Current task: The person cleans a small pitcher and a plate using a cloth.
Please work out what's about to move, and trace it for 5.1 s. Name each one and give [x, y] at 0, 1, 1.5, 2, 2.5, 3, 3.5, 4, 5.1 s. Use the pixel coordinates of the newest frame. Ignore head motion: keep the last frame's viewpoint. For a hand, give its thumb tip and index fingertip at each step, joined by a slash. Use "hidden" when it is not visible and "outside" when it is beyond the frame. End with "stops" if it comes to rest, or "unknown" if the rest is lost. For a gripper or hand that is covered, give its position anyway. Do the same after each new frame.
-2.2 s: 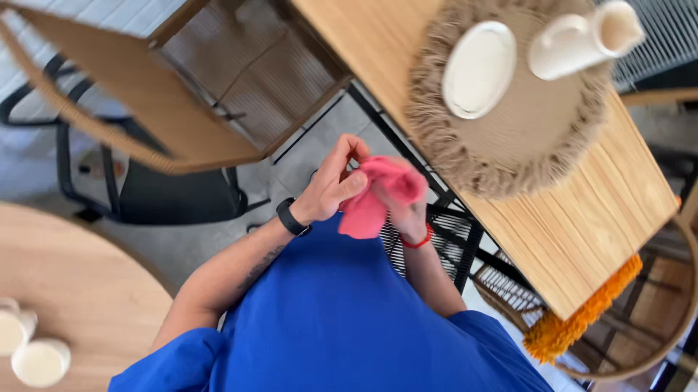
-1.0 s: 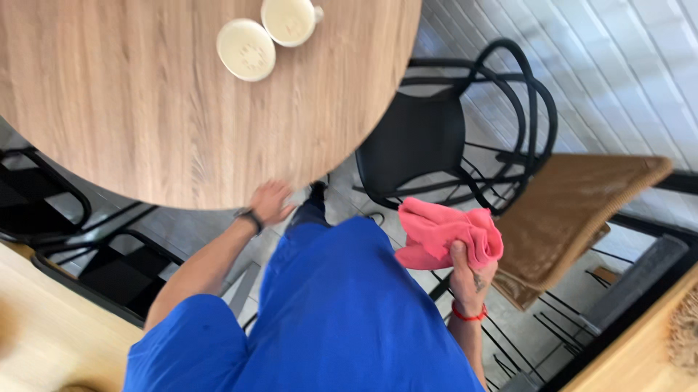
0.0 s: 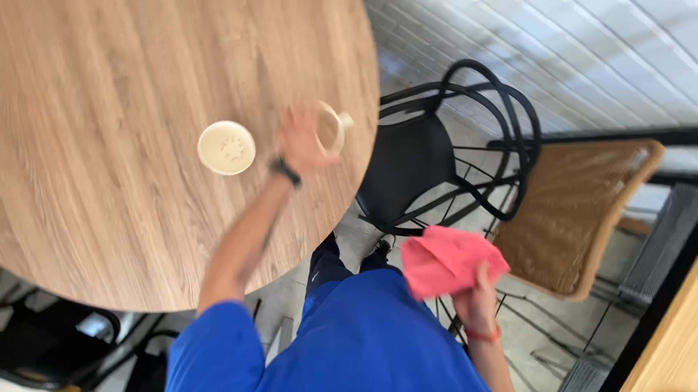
pink cloth: [449, 262] [495, 274] [477, 279] [529, 298] [466, 292] [470, 296] [471, 334] [524, 315] [487, 323]
white cup with handle: [324, 130] [471, 310] [450, 299] [464, 284] [473, 286] [487, 307] [544, 375] [555, 384] [513, 308]
left hand: [336, 153]/[315, 102] [471, 267]/[450, 265] [452, 265]/[452, 261] [456, 242]/[469, 257] [459, 263]/[472, 253] [483, 277]/[484, 263] [525, 377]/[527, 330] outside/[547, 342] [489, 289]/[496, 267]
right hand: [486, 257]/[473, 240] [468, 286]/[470, 273] [476, 288]/[481, 279] [531, 307]/[524, 300] [452, 302]/[457, 281] [452, 296]/[448, 288] [433, 298]/[447, 279] [464, 325]/[472, 306] [458, 325]/[481, 301]

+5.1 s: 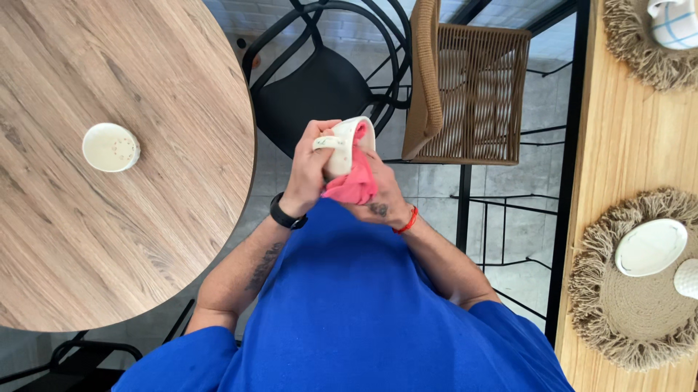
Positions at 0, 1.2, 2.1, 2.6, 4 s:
pink cloth: [353, 180] [318, 145] [349, 135] [346, 104] [350, 161]
white cup with handle: [347, 146] [342, 200] [329, 171] [372, 157] [335, 186]
left hand: [328, 142]/[340, 123] [316, 153]/[311, 168] [365, 169]/[353, 187] [348, 198]/[331, 182] [346, 206]/[324, 206]
right hand: [322, 192]/[339, 162] [327, 224]/[338, 126] [337, 167]/[337, 143] [333, 161]/[332, 151] [340, 175]/[338, 146]

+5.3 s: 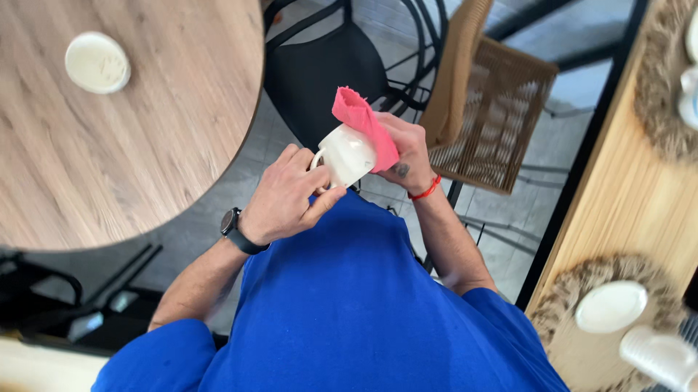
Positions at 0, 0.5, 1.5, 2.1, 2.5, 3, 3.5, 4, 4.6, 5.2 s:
pink cloth: [366, 123] [322, 143] [391, 127] [345, 141] [386, 110] [372, 119] [359, 132] [341, 146] [354, 171] [430, 163]
white cup with handle: [346, 156] [319, 166] [365, 128] [332, 177] [353, 127] [347, 107] [328, 127] [318, 130] [333, 181] [424, 212]
left hand: [343, 188]/[317, 192] [339, 180]/[317, 181] [335, 149]/[317, 145] [342, 166]/[328, 147] [336, 162]/[324, 149] [343, 161]/[329, 159] [311, 130]/[299, 139] [315, 73]/[306, 100] [380, 136]/[346, 156] [386, 245]/[366, 217]
right hand: [356, 155]/[357, 132] [319, 146]/[308, 130] [373, 127]/[379, 133] [340, 143]/[342, 136] [362, 120]/[367, 114] [345, 110]/[349, 102] [345, 133]/[349, 119] [330, 145]/[336, 138] [348, 164]/[355, 175] [403, 173]/[415, 173]

